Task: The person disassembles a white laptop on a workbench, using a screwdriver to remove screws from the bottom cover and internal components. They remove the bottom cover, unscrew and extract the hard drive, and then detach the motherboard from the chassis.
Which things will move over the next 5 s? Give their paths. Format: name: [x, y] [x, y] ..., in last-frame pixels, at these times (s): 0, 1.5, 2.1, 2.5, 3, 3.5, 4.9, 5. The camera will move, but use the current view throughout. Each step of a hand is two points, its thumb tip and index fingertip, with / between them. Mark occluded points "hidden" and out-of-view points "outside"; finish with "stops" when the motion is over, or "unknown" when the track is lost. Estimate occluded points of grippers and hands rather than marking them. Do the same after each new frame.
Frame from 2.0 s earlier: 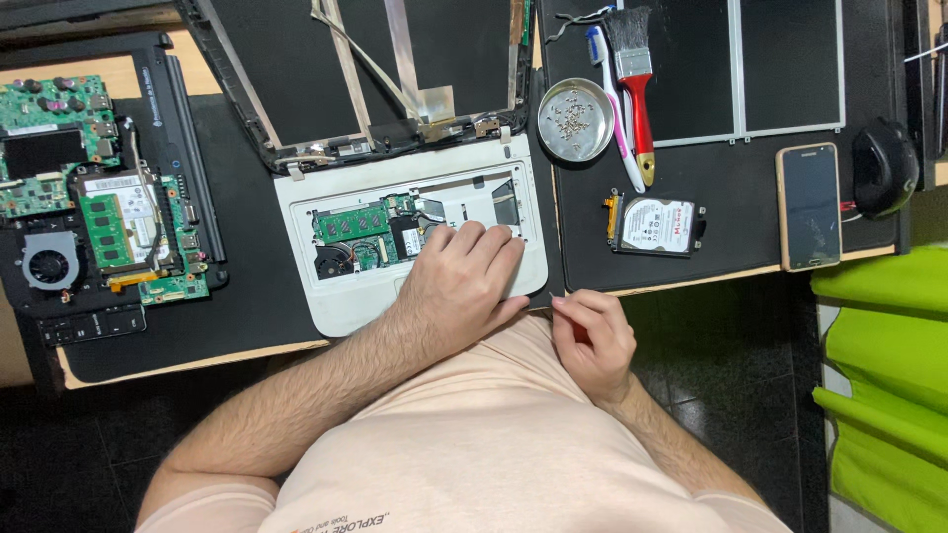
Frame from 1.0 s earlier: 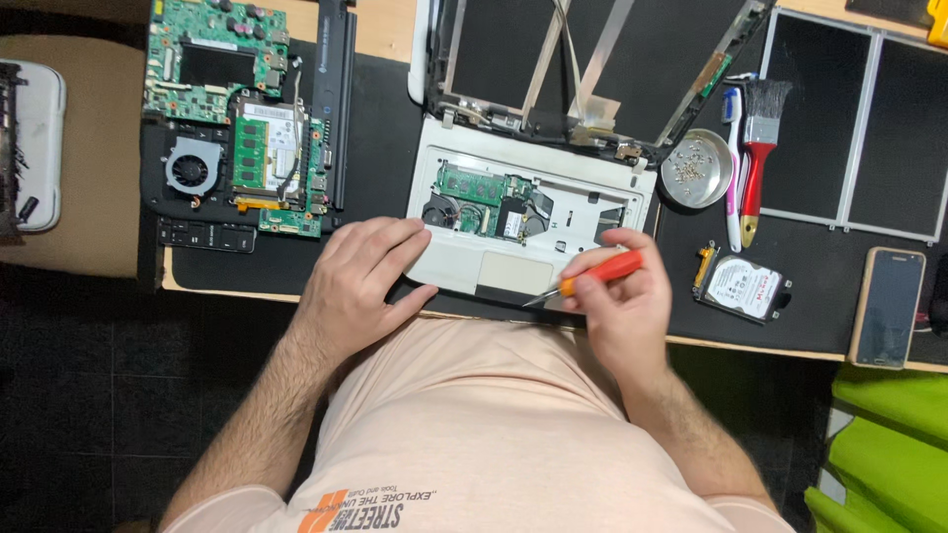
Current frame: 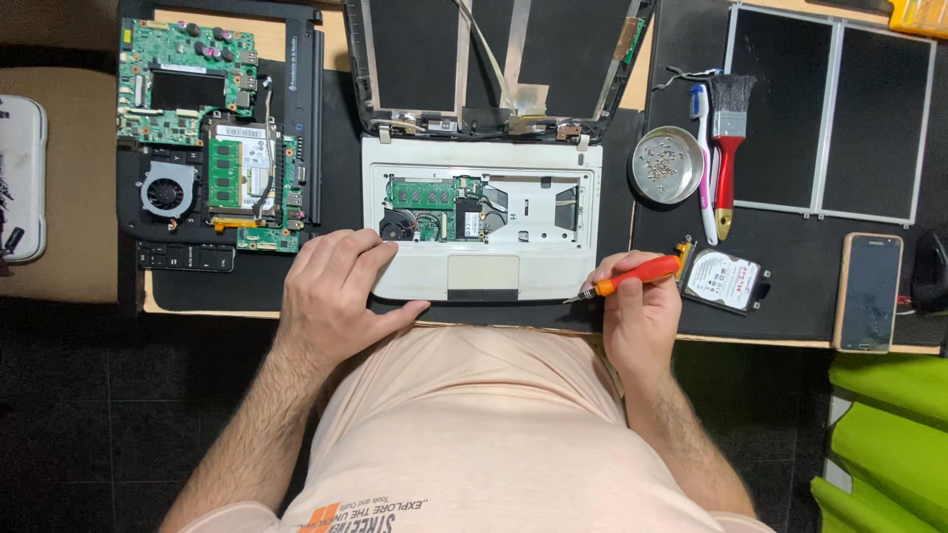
white laptop with dark gray bottom cover: [483, 181] [482, 180] [482, 175] [481, 179] [481, 181] [482, 182] [541, 224] [570, 229]
red and orange screwdriver: [633, 277] [584, 337] [581, 335] [573, 352] [590, 341] [579, 342] [720, 245] [753, 258]
left hand: [427, 293]/[394, 247] [440, 292]/[400, 241] [437, 293]/[399, 243] [438, 291]/[398, 243] [439, 291]/[399, 243] [439, 291]/[399, 241] [460, 333]/[426, 271] [479, 342]/[450, 271]
right hand: [633, 273]/[620, 266] [551, 320]/[561, 322] [551, 323]/[557, 323] [553, 337]/[554, 336] [557, 328]/[562, 328] [546, 323]/[537, 314] [676, 252]/[680, 260] [713, 266]/[701, 276]

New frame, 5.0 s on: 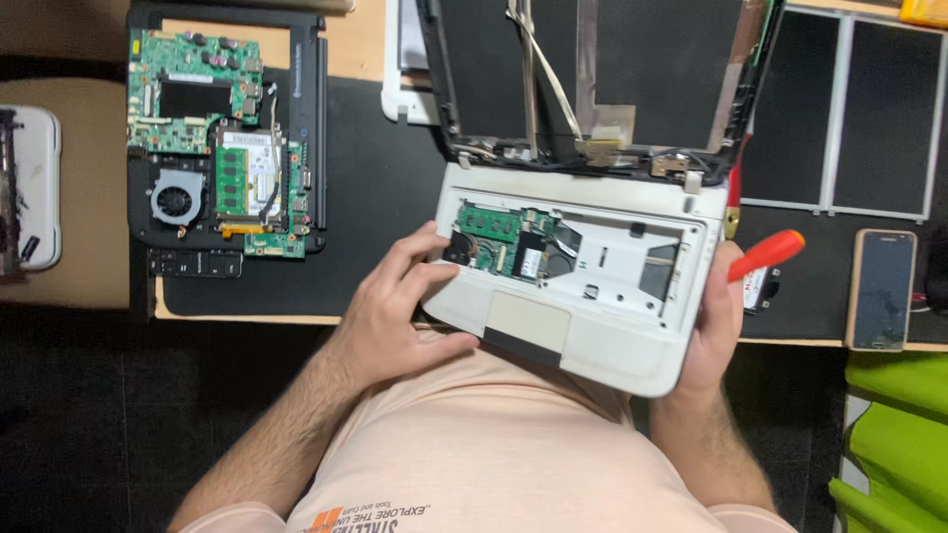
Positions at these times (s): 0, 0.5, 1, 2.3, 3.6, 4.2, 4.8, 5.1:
white laptop with dark gray bottom cover: [575, 230] [574, 222] [457, 172] [491, 222] [505, 232] [496, 220] [491, 219] [495, 237]
red and orange screwdriver: [761, 256] [655, 366] [599, 230] [733, 261] [718, 217] [721, 200] [712, 204] [705, 220]
left hand: [485, 344]/[455, 273] [451, 363]/[523, 236] [406, 298]/[402, 248] [312, 157]/[289, 121] [407, 258]/[392, 208] [392, 250]/[351, 210] [378, 250]/[363, 206] [392, 266]/[377, 234]
right hand: [720, 265]/[708, 275] [578, 349]/[615, 354] [545, 249]/[576, 259] [657, 265]/[689, 278] [651, 214]/[693, 236] [637, 216]/[682, 221] [654, 221]/[682, 229] [632, 249]/[676, 248]

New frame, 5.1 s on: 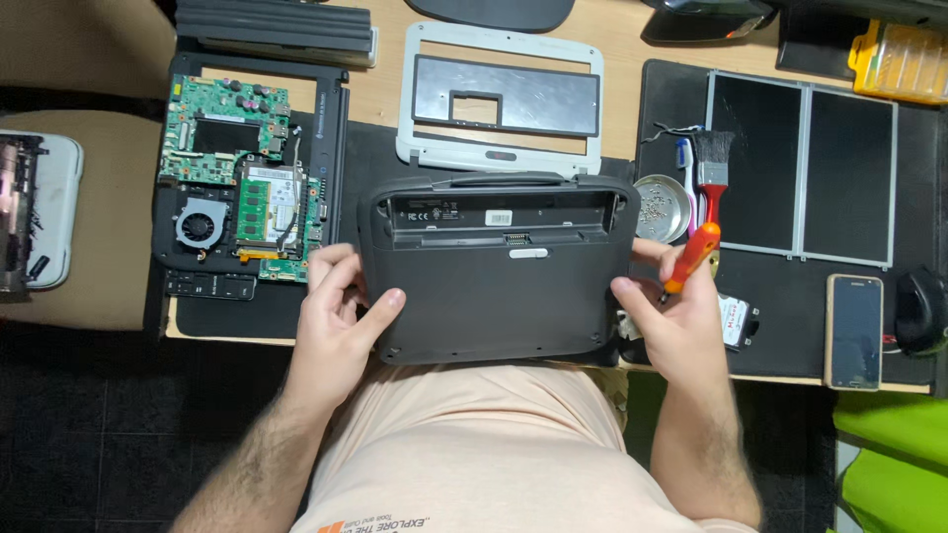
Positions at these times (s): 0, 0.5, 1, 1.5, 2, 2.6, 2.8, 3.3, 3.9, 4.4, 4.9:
white laptop with dark gray bottom cover: [498, 269] [513, 287] [521, 291] [518, 280] [508, 277] [497, 268] [496, 273] [497, 279] stops
red and orange screwdriver: [690, 259] [686, 313] [685, 312] [694, 299] [686, 289] [654, 261] [639, 260] [614, 179] [589, 218] [586, 207] [573, 215]
left hand: [401, 294]/[388, 263] [391, 339]/[381, 277] [394, 347]/[392, 276] [400, 306]/[393, 271] [375, 296]/[364, 261] [395, 280]/[384, 239] [399, 278]/[385, 239] [529, 220]/[527, 191] [508, 201]/[510, 190] stops
right hand: [624, 284]/[665, 284] [640, 334]/[649, 278] [630, 337]/[658, 333] [624, 312]/[669, 314] [614, 303]/[661, 306] [596, 289]/[639, 280] [589, 296]/[628, 284] [574, 199]/[575, 166] [556, 206]/[569, 207] [557, 204]/[576, 202] [562, 220]/[549, 205]

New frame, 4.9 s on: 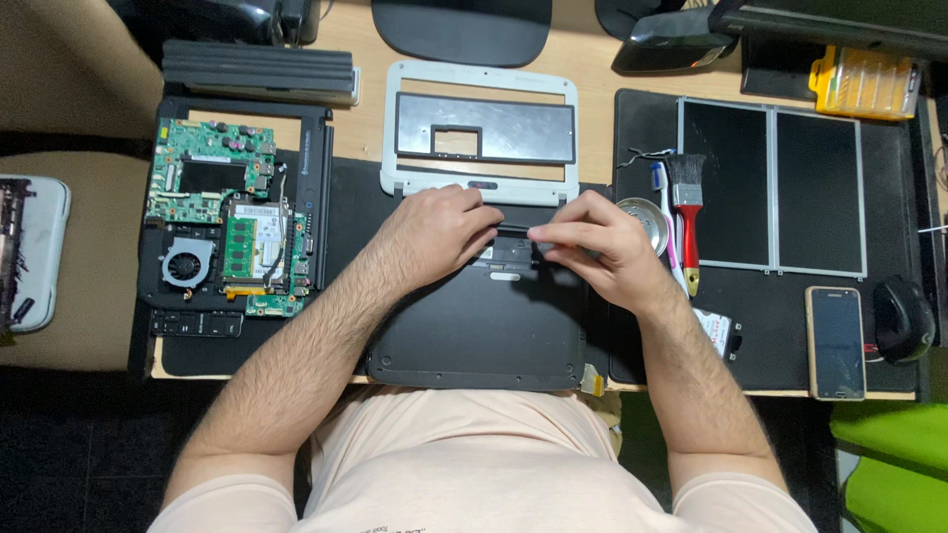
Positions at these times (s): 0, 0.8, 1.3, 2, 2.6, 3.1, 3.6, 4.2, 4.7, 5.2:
red and orange screwdriver: [554, 241] [569, 237] [563, 237] [563, 235] [562, 231] [563, 234] [570, 237] [626, 215] [671, 183] [511, 216]
left hand: [494, 227]/[495, 219] [498, 234]/[496, 227] [499, 233]/[494, 227] [499, 236]/[493, 231] [499, 236]/[494, 230] [498, 236]/[493, 229] [498, 236]/[496, 229] [496, 235]/[493, 230] [496, 228]/[494, 226] [432, 203]/[461, 206]
right hand: [544, 247]/[531, 233] [567, 257]/[569, 223] [570, 236]/[555, 235] [575, 234]/[556, 234] [568, 231]/[555, 224] [569, 245]/[555, 213] [559, 254]/[552, 233] [636, 211]/[617, 198] [641, 198]/[650, 190] [501, 234]/[498, 202]

